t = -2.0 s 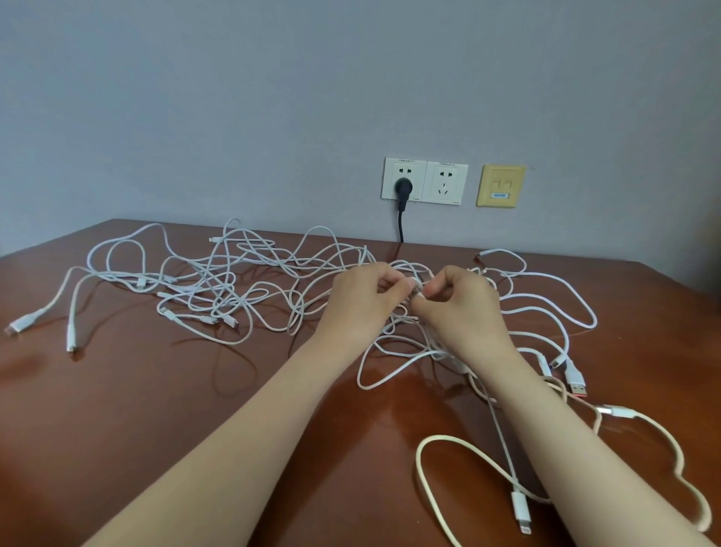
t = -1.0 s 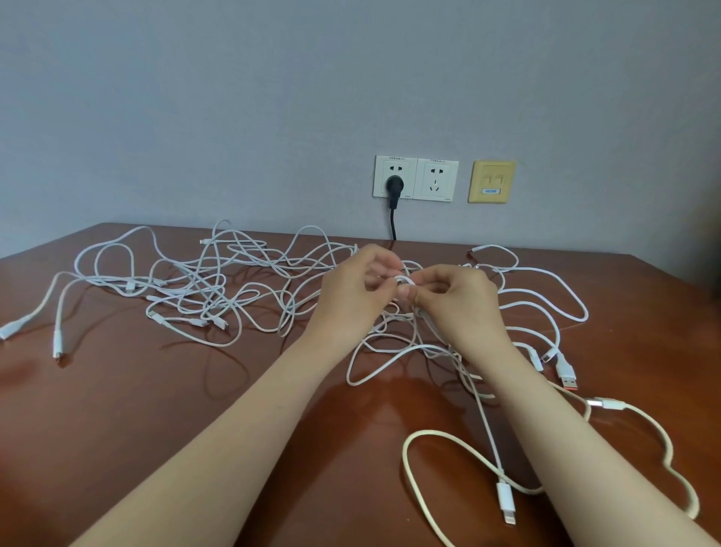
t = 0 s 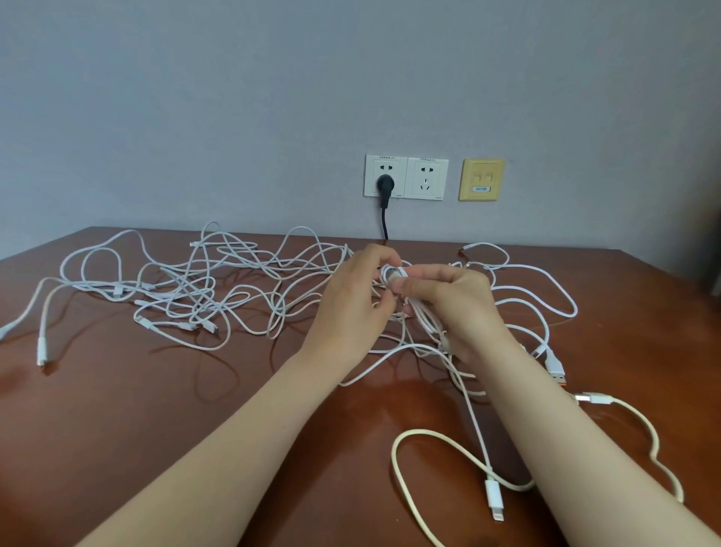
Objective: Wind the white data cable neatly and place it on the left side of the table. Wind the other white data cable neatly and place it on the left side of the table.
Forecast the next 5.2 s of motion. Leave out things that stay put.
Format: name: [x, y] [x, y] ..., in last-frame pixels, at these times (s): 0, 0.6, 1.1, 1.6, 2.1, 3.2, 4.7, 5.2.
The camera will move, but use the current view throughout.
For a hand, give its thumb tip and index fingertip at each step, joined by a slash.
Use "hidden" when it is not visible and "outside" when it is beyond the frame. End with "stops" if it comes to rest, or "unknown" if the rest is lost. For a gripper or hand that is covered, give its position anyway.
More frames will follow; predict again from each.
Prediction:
white data cable: [406, 289] [413, 291] [413, 293] [410, 292] [383, 268] [235, 287] outside outside
left hand: [394, 286]/[402, 264] [404, 278]/[392, 252] [404, 275]/[388, 257] [393, 267]/[399, 250] [347, 263]/[357, 243] [189, 277]/[205, 263] outside/[45, 295] [192, 370]/[197, 362]
right hand: [388, 283]/[395, 277] [394, 275]/[396, 277] [394, 272]/[402, 273] [405, 274]/[393, 271] [391, 280]/[390, 268] [230, 285]/[224, 280] [114, 347]/[112, 322] [194, 379]/[192, 365]

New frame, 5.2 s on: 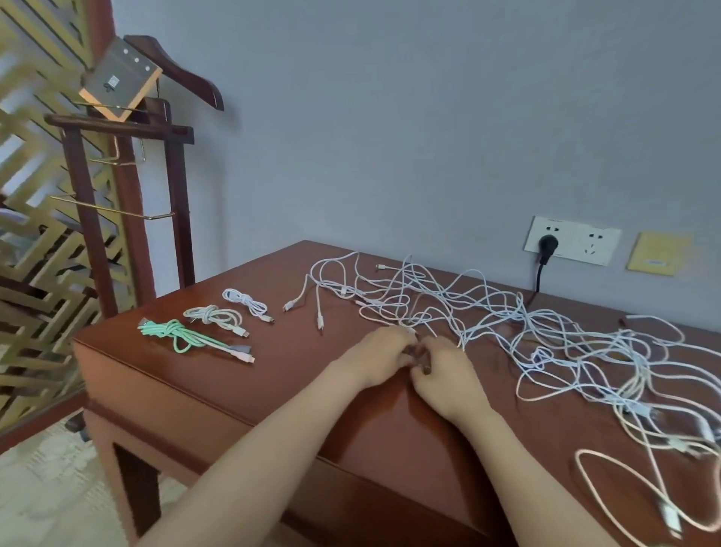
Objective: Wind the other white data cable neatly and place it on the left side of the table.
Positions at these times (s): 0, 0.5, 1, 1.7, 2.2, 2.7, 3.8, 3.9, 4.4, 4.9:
white data cable: hidden [472, 341] [514, 321] [536, 343] [523, 344] [530, 328] [516, 355] [516, 347] [555, 347] [550, 345]
left hand: [414, 359]/[413, 355] [437, 335]/[446, 348] [482, 325]/[496, 325] [528, 328]/[554, 330] [518, 320]/[528, 332] [510, 302]/[532, 307] [487, 294]/[506, 292] [500, 299]/[522, 301] [564, 321]/[584, 347] [552, 319]/[575, 327]
right hand: [418, 365]/[415, 355] [507, 371]/[498, 362] [544, 332]/[530, 337] [536, 334]/[537, 358] [521, 342]/[514, 366] [527, 337]/[520, 364] [532, 351]/[547, 369] [535, 338]/[542, 357] [559, 326]/[560, 330] [566, 326]/[567, 332]

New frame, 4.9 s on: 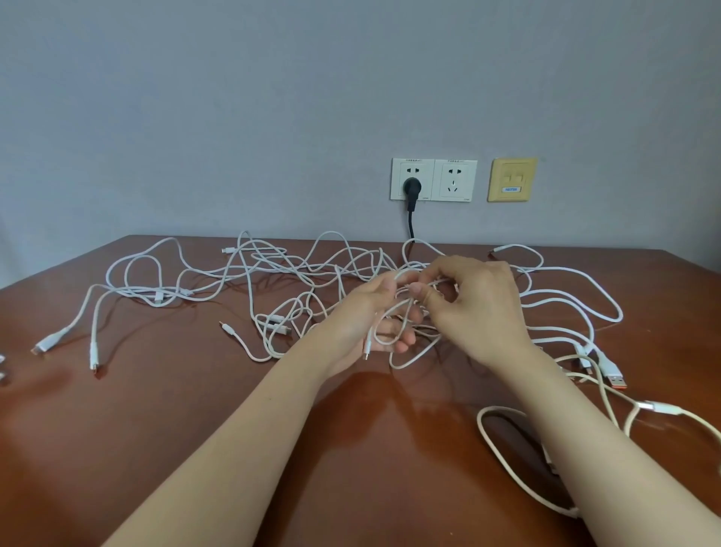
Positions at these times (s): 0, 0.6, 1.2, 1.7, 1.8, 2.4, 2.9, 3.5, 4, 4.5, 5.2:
white data cable: [400, 309] [375, 293] [412, 284] [418, 311] [421, 310] [417, 312] [347, 278] [425, 312] [433, 311] [426, 317] [394, 255]
left hand: [400, 275]/[428, 278] [371, 277]/[388, 266] [409, 285]/[427, 289] [432, 325]/[452, 315] [435, 329]/[453, 321] [422, 320]/[438, 321] [349, 276]/[351, 252] [415, 333]/[422, 327] [438, 298]/[445, 322] [453, 324]/[452, 340] [382, 256]/[395, 274]
right hand: [413, 281]/[416, 288] [374, 300]/[386, 300] [417, 265]/[413, 276] [416, 281]/[422, 283] [413, 279]/[418, 293] [420, 263]/[430, 280] [395, 295]/[401, 294] [422, 286]/[424, 290] [431, 268]/[436, 281] [415, 267]/[439, 303] [454, 250]/[442, 265]

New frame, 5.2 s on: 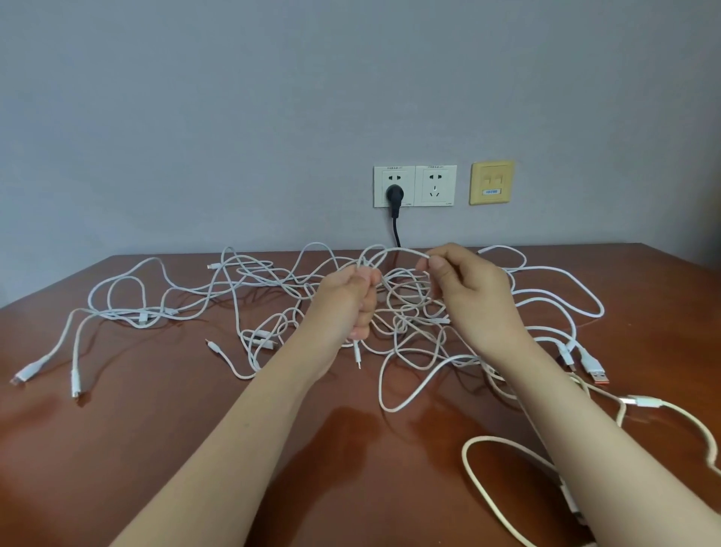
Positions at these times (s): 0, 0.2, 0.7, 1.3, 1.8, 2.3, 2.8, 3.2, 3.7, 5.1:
white data cable: [374, 265] [379, 259] [377, 267] [354, 283] [359, 295] [304, 293] [298, 300] [345, 307] [354, 307] [405, 304]
left hand: [363, 266]/[376, 284] [374, 260]/[387, 285] [377, 262]/[396, 264] [352, 262]/[370, 271] [357, 274]/[342, 258] [305, 254]/[284, 251] [298, 254]/[291, 257] [338, 271]/[352, 285] [357, 271]/[368, 290] [420, 306]/[425, 308]
right hand: [432, 256]/[421, 272] [418, 261]/[416, 265] [398, 280]/[384, 263] [376, 293]/[383, 282] [372, 294]/[389, 323] [381, 288]/[392, 314] [368, 314]/[369, 327] [359, 324]/[355, 327] [374, 308]/[370, 315] [404, 294]/[424, 284]

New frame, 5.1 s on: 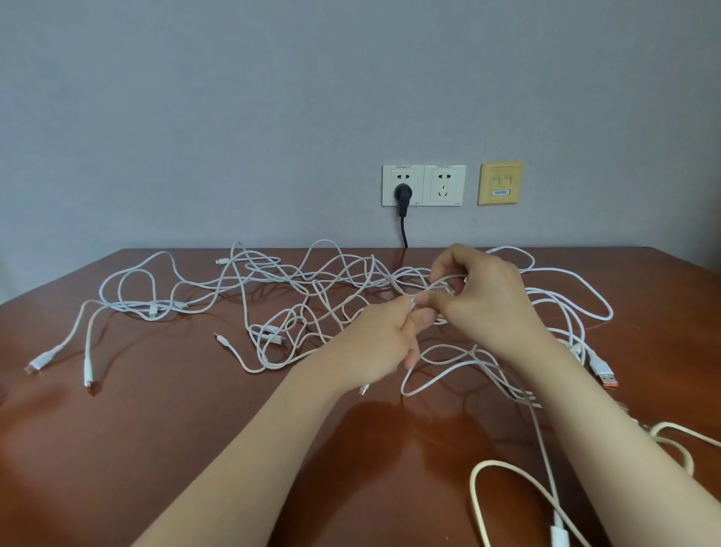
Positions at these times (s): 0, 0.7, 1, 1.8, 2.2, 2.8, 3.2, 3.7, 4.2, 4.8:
white data cable: [415, 302] [378, 269] [376, 271] [374, 286] [367, 289] [311, 287] [337, 286] [371, 299] [397, 304] [402, 299]
left hand: [429, 305]/[434, 307] [378, 258]/[385, 283] [379, 259]/[384, 280] [374, 261]/[385, 285] [351, 241]/[367, 258] [297, 229]/[305, 242] [334, 231]/[345, 258] [373, 278]/[384, 293] [402, 264]/[404, 311] [412, 287]/[407, 312]
right hand: [414, 292]/[434, 283] [432, 257]/[436, 267] [397, 289]/[394, 294] [379, 299]/[386, 308] [380, 291]/[394, 304] [378, 295]/[381, 313] [362, 323]/[353, 326] [366, 321]/[377, 309] [384, 309]/[402, 304] [426, 273]/[426, 282]

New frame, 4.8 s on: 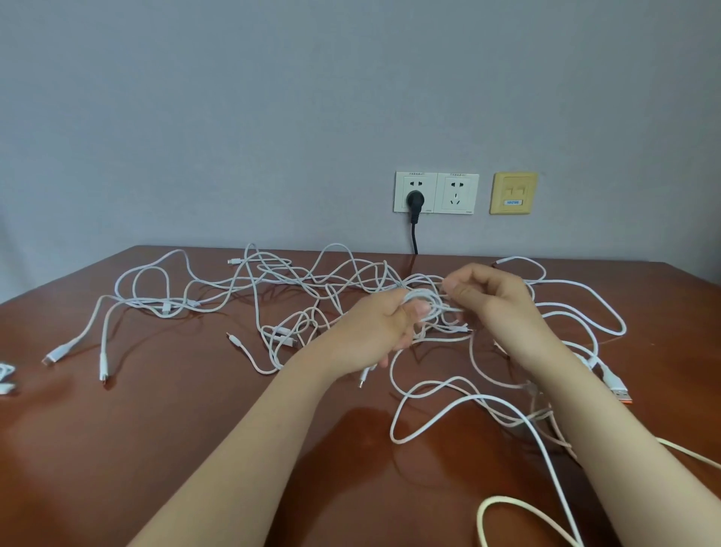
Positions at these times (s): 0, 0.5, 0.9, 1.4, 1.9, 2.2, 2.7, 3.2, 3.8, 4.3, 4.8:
white data cable: [417, 307] [408, 295] [410, 295] [353, 294] [390, 335] [377, 308] [348, 286] [404, 294] [412, 331] [426, 324] [422, 299]
white Lightning cable: [471, 397] [468, 401] [472, 406] [467, 388] [481, 387] [486, 407] [483, 399] [477, 410] stops
left hand: [427, 295]/[422, 320] [414, 280]/[413, 304] [406, 273]/[415, 298] [343, 268]/[362, 281] [396, 321]/[379, 336] [370, 292]/[372, 294] [338, 268]/[341, 285] [400, 280]/[408, 305] [428, 290]/[452, 324] [439, 309]/[448, 342] [418, 295]/[417, 321]
right hand: [441, 281]/[441, 291] [444, 273]/[437, 292] [431, 279]/[426, 308] [422, 285]/[433, 312] [445, 262]/[451, 297] [432, 303]/[422, 323] [417, 344]/[414, 351] [413, 280]/[407, 257] [436, 265]/[463, 308] [452, 262]/[478, 302] [457, 253]/[462, 290]

